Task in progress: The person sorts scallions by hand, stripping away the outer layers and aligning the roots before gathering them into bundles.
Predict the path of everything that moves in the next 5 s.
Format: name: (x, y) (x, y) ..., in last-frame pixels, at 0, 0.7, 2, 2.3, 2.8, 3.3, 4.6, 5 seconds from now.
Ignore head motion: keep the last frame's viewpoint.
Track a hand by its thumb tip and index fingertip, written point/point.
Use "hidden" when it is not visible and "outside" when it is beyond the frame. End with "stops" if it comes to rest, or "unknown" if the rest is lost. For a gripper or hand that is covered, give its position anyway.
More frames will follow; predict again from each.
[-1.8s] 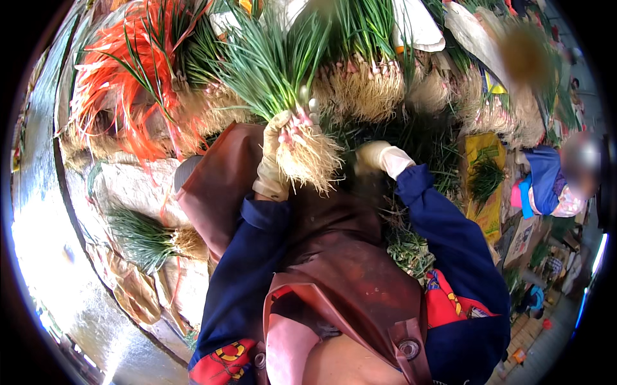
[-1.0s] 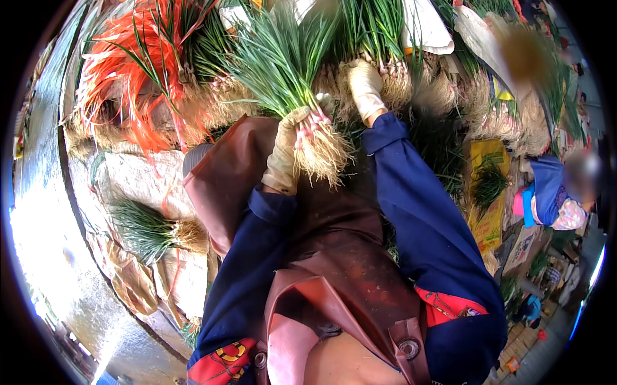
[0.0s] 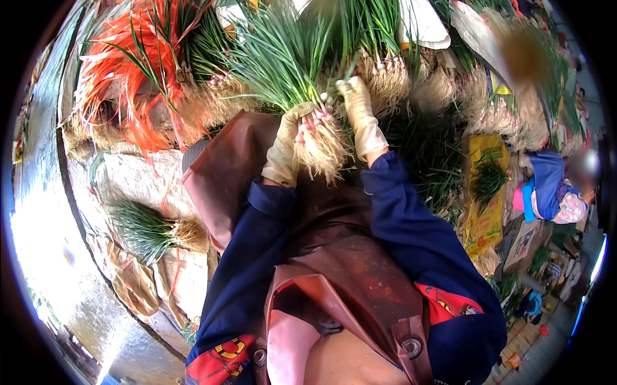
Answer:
large bunch of scallions: (303, 96) (312, 95) (307, 98) (303, 94) (286, 93) (309, 99) (303, 94) (302, 98)
left hand: (308, 103)/(321, 107) (313, 103)/(335, 97) (302, 108)/(324, 96) (301, 104)/(322, 95) (288, 105)/(308, 92) (315, 110)/(338, 102) (298, 110)/(328, 102) (299, 110)/(323, 100)
right hand: (346, 83)/(342, 83) (357, 93)/(358, 95) (364, 97)/(367, 93) (364, 76)/(374, 82) (368, 79)/(362, 83) (344, 113)/(341, 111) (339, 77)/(321, 81) (341, 70)/(333, 76)

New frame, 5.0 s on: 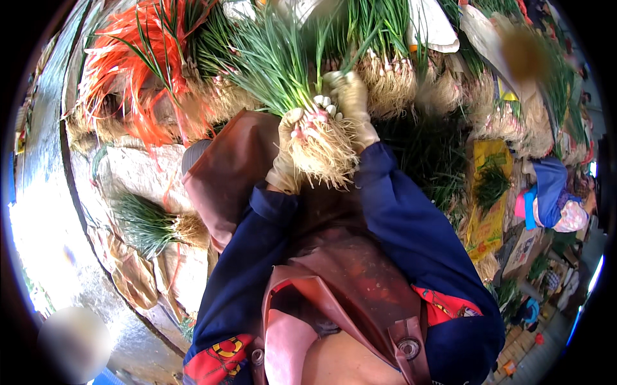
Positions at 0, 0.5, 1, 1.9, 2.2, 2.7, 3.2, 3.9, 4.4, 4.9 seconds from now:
left hand: (298, 110)/(324, 100) (294, 110)/(319, 91) (302, 112)/(322, 104) (293, 112)/(319, 99) (300, 110)/(321, 95) (307, 114)/(326, 106) (317, 117)/(335, 118) (302, 115)/(330, 103) (303, 118)/(332, 115) (302, 118)/(326, 112)
right hand: (342, 70)/(334, 76) (358, 161)/(360, 155) (347, 63)/(350, 71) (356, 84)/(367, 83) (363, 52)/(371, 59) (355, 83)/(356, 86) (334, 89)/(338, 90) (369, 147)/(372, 149) (358, 111)/(360, 110) (342, 76)/(342, 78)

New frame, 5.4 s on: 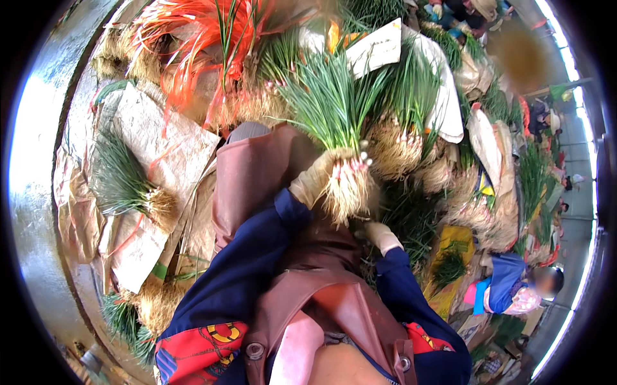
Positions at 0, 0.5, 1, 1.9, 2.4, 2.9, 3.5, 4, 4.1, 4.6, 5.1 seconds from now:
large bunch of scallions: (340, 138) (357, 152) (355, 146) (184, 183) (142, 235) (94, 203) (141, 203) (144, 193) (145, 193) (138, 185) (130, 186)
left hand: (354, 154)/(369, 148) (372, 176)/(370, 180) (362, 161)/(374, 158) (214, 244)/(237, 217) (149, 243)/(163, 216) (93, 207)/(98, 186) (146, 200)/(144, 203) (151, 197)/(149, 196) (152, 195)/(149, 197) (157, 207)/(147, 209) (153, 188)/(156, 175)
right hand: (358, 225)/(363, 221) (382, 104)/(377, 109) (431, 116)/(420, 112) (259, 153)/(265, 126) (291, 106)/(289, 112) (161, 118)/(163, 125) (160, 190)/(161, 186) (164, 189)/(162, 189) (164, 188)/(161, 189) (162, 190)/(162, 185) (262, 188)/(257, 181)

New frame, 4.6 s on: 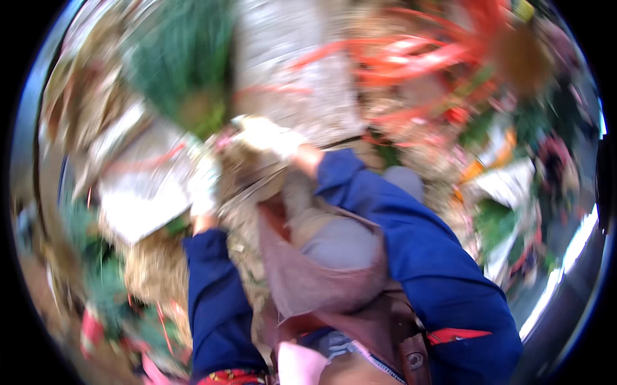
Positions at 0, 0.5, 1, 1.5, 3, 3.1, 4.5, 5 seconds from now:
large bunch of scallions: (201, 106) (183, 96) stops
small handful of thin scallions: hidden hidden hidden hidden (456, 168) (459, 173) (392, 32) (454, 71)
left hand: (212, 151)/(193, 141) (278, 189)/(281, 157) (453, 280)/(480, 270) (460, 213)/(457, 202) (470, 201)/(465, 196) (472, 206)/(467, 201) (425, 64)/(413, 56) (491, 104)/(484, 100)
right hand: (236, 137)/(237, 125) (394, 251)/(389, 237) (467, 271)/(468, 264) (461, 222)/(455, 222) (480, 205)/(474, 202) (484, 203)/(477, 200) (464, 89)/(460, 97) (492, 108)/(483, 103)

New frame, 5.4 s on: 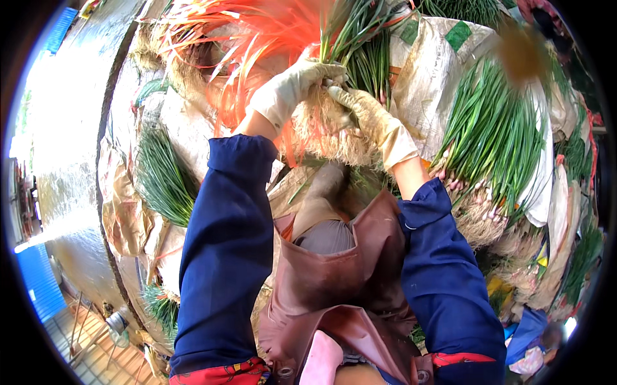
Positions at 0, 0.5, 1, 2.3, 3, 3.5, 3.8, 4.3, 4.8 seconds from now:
small handful of thin scallions: (330, 60) (283, 12) (297, 47) (319, 70) stops
small bunch of scallions: hidden hidden hidden hidden (426, 144) (442, 205) (444, 214) (436, 228) (432, 200)
left hand: (341, 71)/(337, 55) (305, 18)/(308, 15) (307, 51)/(308, 51) (293, 125)/(298, 85) (425, 162)/(423, 156) (437, 215)/(439, 211) (436, 224)/(441, 222) (428, 250)/(433, 244) (437, 211)/(440, 206)
right hand: (332, 90)/(324, 95) (364, 115)/(360, 115) (318, 67)/(336, 76) (434, 258)/(440, 248) (455, 201)/(446, 193) (454, 196)/(450, 192) (452, 213)/(453, 211) (447, 234)/(433, 229) (480, 229)/(477, 229)

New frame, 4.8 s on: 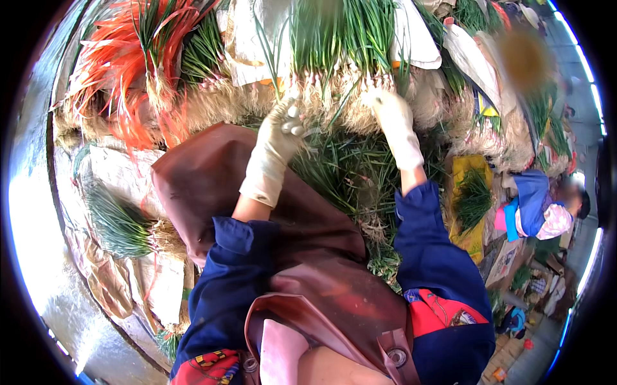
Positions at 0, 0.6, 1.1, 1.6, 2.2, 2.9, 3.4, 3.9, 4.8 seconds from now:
small bunch of scallions: (279, 94) (319, 107) (301, 120) (301, 103) (310, 125) (308, 113) (307, 122) (286, 113) (306, 119)
left hand: (288, 99)/(294, 97) (335, 108)/(338, 112) (309, 131)/(324, 132) (324, 103)/(329, 103) (330, 142)/(335, 148) (327, 114)/(335, 113) (328, 136)/(335, 136) (306, 115)/(315, 114) (324, 122)/(331, 123)
right hand: (367, 101)/(368, 104) (350, 108)/(347, 112) (356, 128)/(353, 130) (353, 113)/(358, 113) (350, 116)/(350, 121) (339, 127)/(338, 129) (339, 107)/(335, 110) (386, 71)/(393, 70) (328, 145)/(337, 139)

